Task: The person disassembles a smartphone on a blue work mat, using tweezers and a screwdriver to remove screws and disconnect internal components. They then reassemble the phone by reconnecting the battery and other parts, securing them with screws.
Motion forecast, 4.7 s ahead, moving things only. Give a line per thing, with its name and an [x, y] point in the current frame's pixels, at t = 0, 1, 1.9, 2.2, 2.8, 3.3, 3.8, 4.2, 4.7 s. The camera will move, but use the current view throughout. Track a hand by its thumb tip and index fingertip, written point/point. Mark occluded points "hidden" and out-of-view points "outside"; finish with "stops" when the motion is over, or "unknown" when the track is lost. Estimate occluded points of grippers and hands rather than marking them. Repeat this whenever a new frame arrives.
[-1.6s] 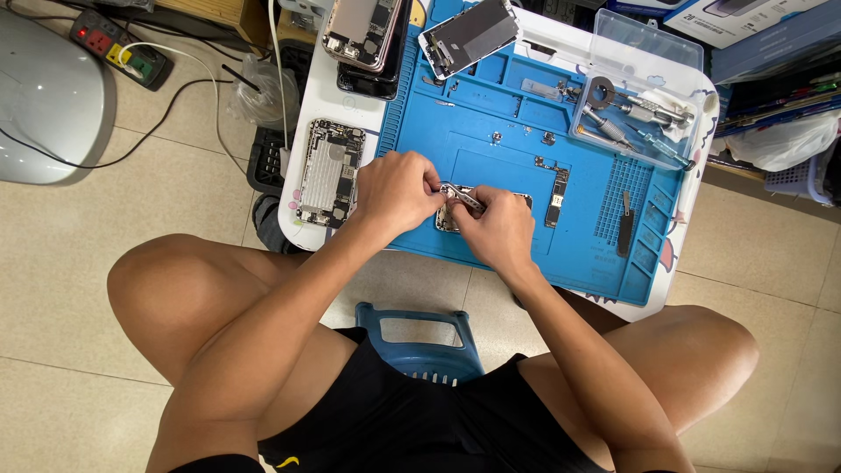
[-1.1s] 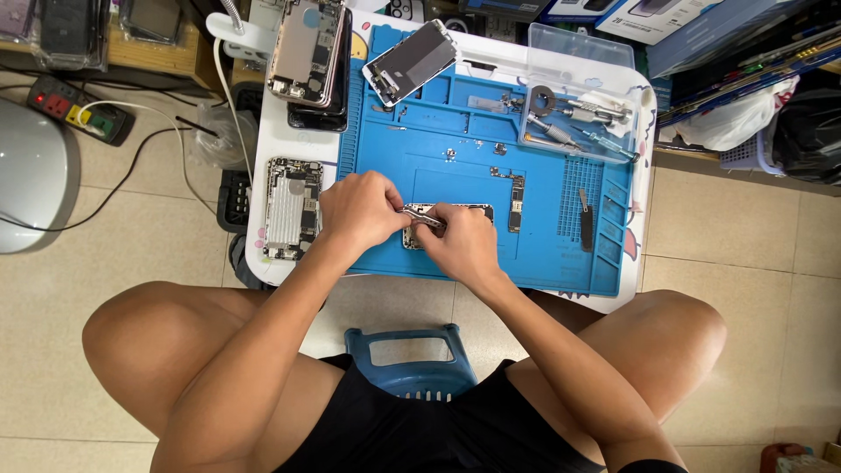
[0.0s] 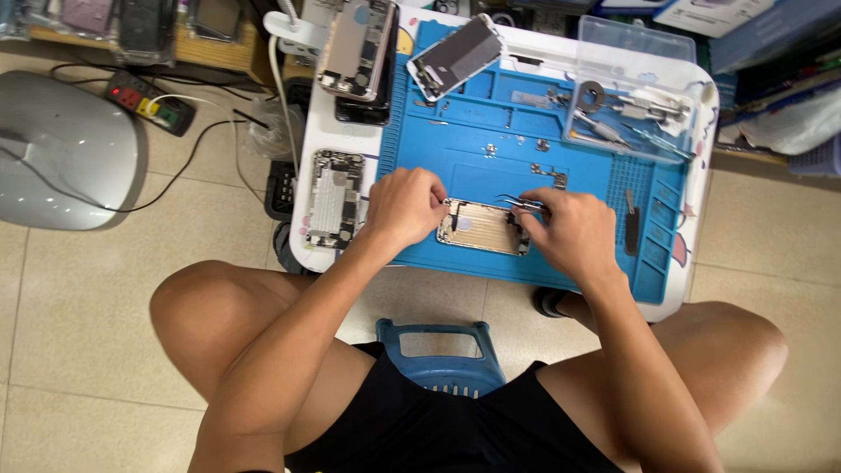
curved metal tweezers: [524, 204] [522, 213] [530, 197] [501, 153] [454, 124] [472, 157] [513, 211] [509, 212] [500, 211]
tiny silver phone part: [438, 124] [438, 124] [438, 124] [438, 124] [430, 119] [446, 149] hidden hidden hidden
left hand: [442, 208]/[443, 202] [458, 235]/[462, 209] [457, 235]/[467, 209] [455, 229]/[464, 213] [455, 229]/[444, 223] [439, 188]/[441, 179] [463, 204]/[467, 194] stops
right hand: [527, 215]/[524, 200] [527, 218]/[526, 211] [523, 199]/[523, 187] [490, 149]/[490, 146] [459, 123]/[458, 123] [486, 159]/[479, 160] [525, 216]/[522, 213] [523, 214]/[518, 215] [516, 214]/[511, 214]

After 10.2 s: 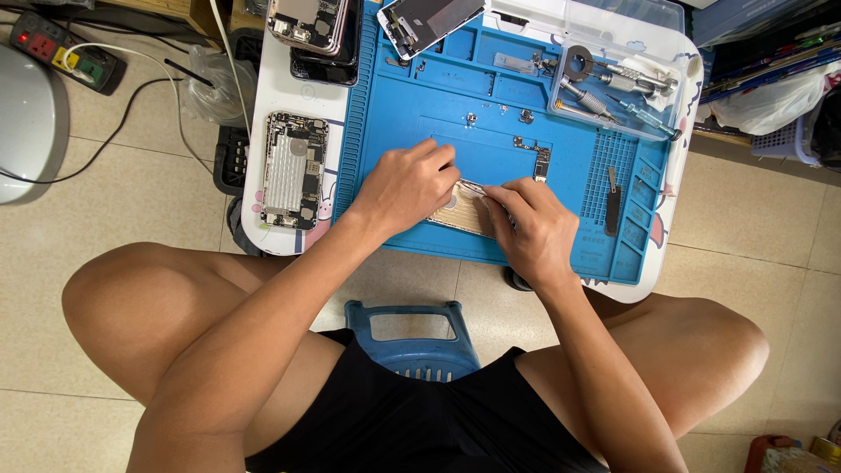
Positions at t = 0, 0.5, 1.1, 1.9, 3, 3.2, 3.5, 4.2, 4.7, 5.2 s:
curved metal tweezers: [480, 192] [478, 190] [480, 192] [480, 190] [478, 190] [478, 189] [479, 189] [510, 181] [475, 183] [477, 183]
right hand: [494, 192]/[488, 190] [489, 190]/[486, 191] [491, 192]/[487, 191] [490, 191]/[487, 189] [492, 190]/[488, 189] [492, 189]/[488, 190] [492, 188]/[488, 189] [513, 183]/[510, 174] [471, 185]/[469, 180] [473, 185]/[469, 178]

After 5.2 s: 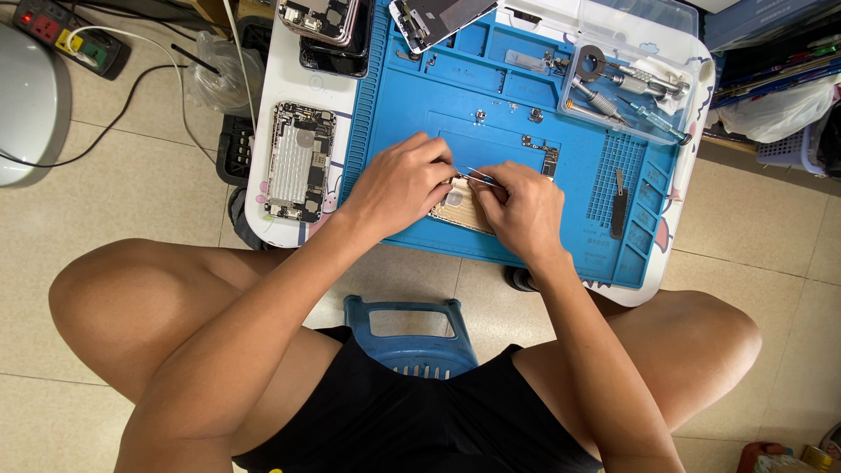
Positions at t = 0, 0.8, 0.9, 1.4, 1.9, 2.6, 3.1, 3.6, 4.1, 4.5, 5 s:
gold phone housing: [465, 205] [470, 205] [478, 199] [485, 210] stops
curved metal tweezers: [486, 181] [481, 187] [500, 187] [522, 200] [543, 196] [512, 194] stops
left hand: [450, 184]/[446, 185] [450, 186]/[452, 171] [465, 180]/[467, 150] [486, 174]/[501, 166] [473, 165]/[488, 156] [477, 163]/[490, 156] [479, 165]/[492, 158] [482, 170]/[491, 160] [485, 172]/[488, 162] [484, 174]/[486, 162] [480, 178]/[484, 165]
right hand: [482, 183]/[478, 176] [487, 191]/[485, 181] [501, 185]/[495, 178] [510, 193]/[506, 192] [539, 189]/[541, 180] [521, 192]/[517, 184] [521, 191]/[515, 183] [523, 191]/[516, 184] stops

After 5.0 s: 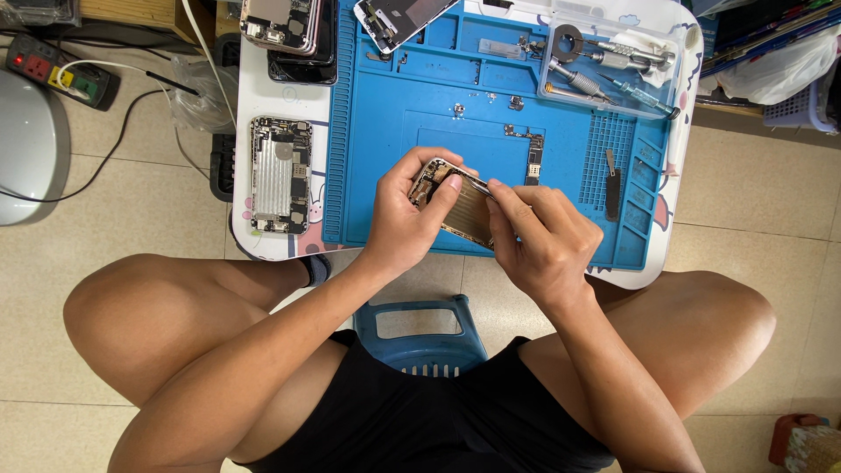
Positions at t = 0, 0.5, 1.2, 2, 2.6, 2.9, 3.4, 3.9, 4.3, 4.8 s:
gold phone housing: [463, 206] [459, 207] [458, 209] [469, 232] [469, 232] [469, 233] [471, 231] [465, 214] [468, 209] [450, 212]
curved metal tweezers: [485, 191] [485, 192] [494, 194] [533, 219] [536, 229] [536, 231] [531, 226] [531, 203] [523, 198] [512, 211]
left hand: [455, 178]/[458, 164] [453, 173]/[457, 162] [451, 168]/[455, 157] [478, 204]/[486, 182] [480, 205]/[489, 183] [481, 206]/[490, 185] [483, 205]/[494, 180] [471, 202]/[476, 188] [473, 209]/[485, 174] [463, 194]/[466, 192]
right hand: [499, 191]/[489, 187] [497, 190]/[487, 183] [500, 194]/[489, 186] [481, 210]/[487, 197] [483, 212]/[486, 204] [485, 211]/[487, 202] [488, 209]/[487, 205] [490, 195]/[486, 193] [484, 200]/[485, 202] [473, 200]/[469, 197]

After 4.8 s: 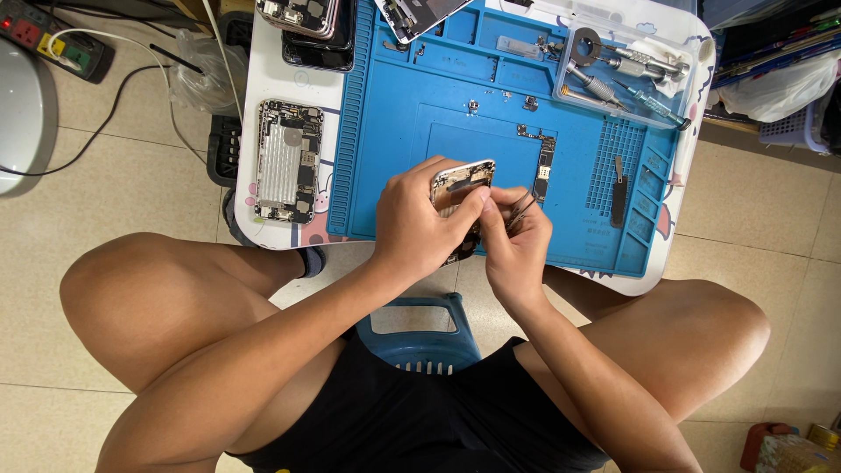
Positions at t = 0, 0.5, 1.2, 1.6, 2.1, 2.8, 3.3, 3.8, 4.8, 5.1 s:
gold phone housing: [463, 208] [466, 186] [477, 195] [484, 192] [492, 196] [479, 177] stops
curved metal tweezers: [519, 210] [517, 202] [550, 200] [561, 195] [583, 200] [688, 181] [666, 181] [623, 183] stops
teal precision screwdriver: [657, 108] [657, 108] [657, 108] [657, 108] [657, 108] [657, 108] [657, 108] [651, 102] [573, 199] [553, 195]
left hand: [479, 190]/[482, 187] [479, 179]/[478, 185] [473, 188]/[479, 190] [479, 187]/[486, 180] [484, 184]/[483, 196] [459, 167]/[448, 185] [451, 171]/[454, 188] [448, 172]/[457, 181] stops
right hand: [485, 197]/[481, 194] [471, 201]/[479, 185] [493, 192]/[492, 187] [493, 192]/[494, 184] [503, 194]/[505, 187] [605, 183]/[609, 181] [595, 174]/[603, 171] [654, 117]/[659, 101] [551, 189]/[558, 192] [531, 181]/[528, 189]

